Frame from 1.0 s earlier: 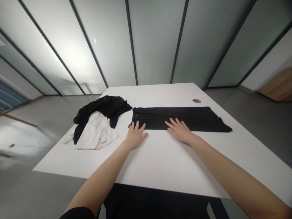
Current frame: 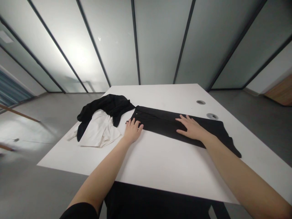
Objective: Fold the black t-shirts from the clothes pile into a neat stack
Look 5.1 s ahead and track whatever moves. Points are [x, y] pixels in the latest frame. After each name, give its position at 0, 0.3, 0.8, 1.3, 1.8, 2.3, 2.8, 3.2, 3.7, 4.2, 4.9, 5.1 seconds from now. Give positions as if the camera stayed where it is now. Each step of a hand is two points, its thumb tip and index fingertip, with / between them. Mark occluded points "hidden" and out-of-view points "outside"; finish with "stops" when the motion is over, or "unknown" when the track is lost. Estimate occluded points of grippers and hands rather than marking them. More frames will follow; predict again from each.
black trousers: [181, 126] [185, 124] [189, 125] [178, 131] [166, 124] [162, 132] [162, 135] [162, 127] [161, 122] [162, 123] [162, 118] [162, 118]
left hand: [142, 126]/[140, 123] [143, 127]/[142, 125] [145, 128]/[144, 126] [146, 129]/[145, 127] [146, 129]/[146, 124] [151, 138]/[147, 141] [151, 136]/[151, 131] [154, 140]/[151, 129] [155, 141]/[153, 129] [156, 143]/[156, 138] stops
right hand: [177, 130]/[177, 121] [179, 125]/[180, 119] [179, 130]/[186, 122] [166, 130]/[166, 122] [151, 119]/[154, 113] [148, 122]/[153, 118] [145, 124]/[145, 116] [145, 116]/[145, 111] [143, 116]/[145, 109] [143, 127]/[143, 117] [145, 114]/[147, 111] [146, 115]/[146, 113]

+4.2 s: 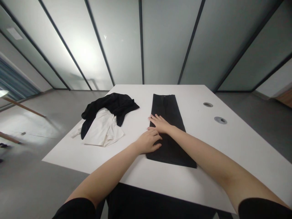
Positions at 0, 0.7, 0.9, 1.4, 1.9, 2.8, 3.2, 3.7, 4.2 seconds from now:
black trousers: [167, 125] [168, 119] [168, 120] [167, 119] [165, 116] [165, 114] [165, 114] [165, 115] [165, 120]
left hand: [161, 145]/[162, 140] [161, 147]/[160, 144] [160, 146]/[161, 142] [162, 149]/[165, 145] [162, 145]/[163, 143] [161, 142]/[161, 140] [161, 141]/[161, 140] [161, 142]/[161, 141] [166, 152]/[162, 151]
right hand: [147, 128]/[147, 118] [150, 114]/[151, 111] [151, 115]/[151, 114] [153, 132]/[150, 126] [153, 125]/[149, 118] [165, 142]/[163, 140] [166, 141]/[165, 142] [165, 144]/[166, 146] [171, 138]/[165, 138]

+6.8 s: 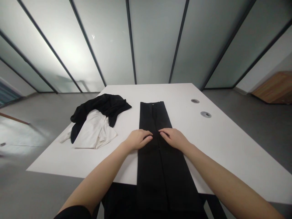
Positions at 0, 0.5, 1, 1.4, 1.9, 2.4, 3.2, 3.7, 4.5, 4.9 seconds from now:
black trousers: [158, 146] [158, 150] [159, 158] [160, 165] [160, 171] [159, 170] [158, 164] [156, 152] [151, 125] [152, 125]
left hand: [152, 137]/[152, 135] [149, 134]/[149, 133] [148, 132]/[149, 130] [144, 132]/[146, 128] [143, 132]/[139, 131] [142, 132]/[140, 129] [141, 122]/[147, 127] [144, 109]/[147, 112] [142, 117]/[137, 118] [144, 126]/[143, 120]
right hand: [161, 133]/[157, 132] [160, 133]/[158, 132] [161, 131]/[158, 130] [164, 130]/[159, 127] [166, 131]/[164, 127] [166, 132]/[170, 135] [167, 125]/[160, 129] [164, 108]/[159, 110] [162, 118]/[164, 120] [165, 128]/[163, 121]

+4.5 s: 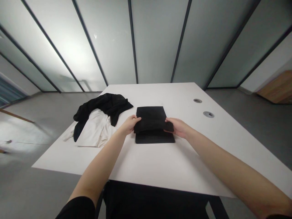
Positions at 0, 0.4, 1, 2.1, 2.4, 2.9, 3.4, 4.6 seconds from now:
black trousers: [153, 124] [153, 125] [153, 124] [152, 124] [153, 124] [158, 117] [156, 114] [155, 114]
left hand: [143, 117]/[138, 118] [146, 126]/[144, 119] [143, 125]/[140, 117] [154, 139]/[155, 128] [154, 143]/[154, 127] [143, 131]/[144, 127] [140, 127]/[143, 125] [141, 127]/[142, 126]
right hand: [164, 118]/[166, 119] [167, 128]/[165, 120] [165, 128]/[165, 122] [159, 134]/[156, 125] [157, 136]/[156, 126] [167, 131]/[167, 128] [173, 127]/[168, 124] [171, 127]/[169, 126]

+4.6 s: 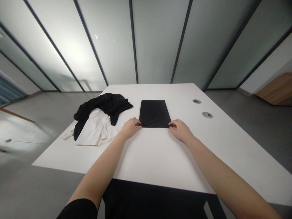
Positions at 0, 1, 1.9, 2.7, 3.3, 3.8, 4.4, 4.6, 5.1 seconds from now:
black trousers: [154, 114] [154, 114] [156, 117] [156, 117] [157, 125] stops
left hand: [141, 126]/[141, 125] [140, 127]/[143, 127] [141, 131]/[144, 129] [146, 131]/[149, 130] [153, 132]/[153, 132] [146, 128]/[144, 129] [141, 126]/[143, 126] [143, 126]/[143, 124] [155, 135]/[154, 125]
right hand: [171, 127]/[168, 125] [168, 127]/[167, 129] [165, 130]/[168, 131] [162, 130]/[159, 129] [160, 132]/[158, 132] [167, 126]/[167, 124] [172, 125]/[169, 123] [175, 124]/[171, 121] [159, 130]/[160, 122]

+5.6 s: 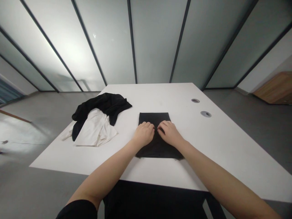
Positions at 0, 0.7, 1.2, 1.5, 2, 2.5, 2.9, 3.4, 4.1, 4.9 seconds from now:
black trousers: [156, 134] [156, 145] [156, 154] [156, 153] [155, 154] [156, 155] [157, 160] stops
left hand: [154, 130]/[153, 129] [155, 132]/[153, 124] [154, 132]/[152, 125] [155, 132]/[153, 123] [148, 128]/[142, 121] [143, 128]/[140, 124] [144, 131]/[141, 129] [143, 124]/[140, 122] [140, 130]/[142, 123] [142, 128]/[144, 125]
right hand: [158, 130]/[157, 129] [156, 132]/[154, 125] [157, 132]/[154, 126] [156, 132]/[154, 124] [158, 129]/[160, 122] [166, 127]/[169, 126] [166, 131]/[168, 130] [168, 125]/[166, 122] [170, 128]/[165, 123] [167, 127]/[164, 124]

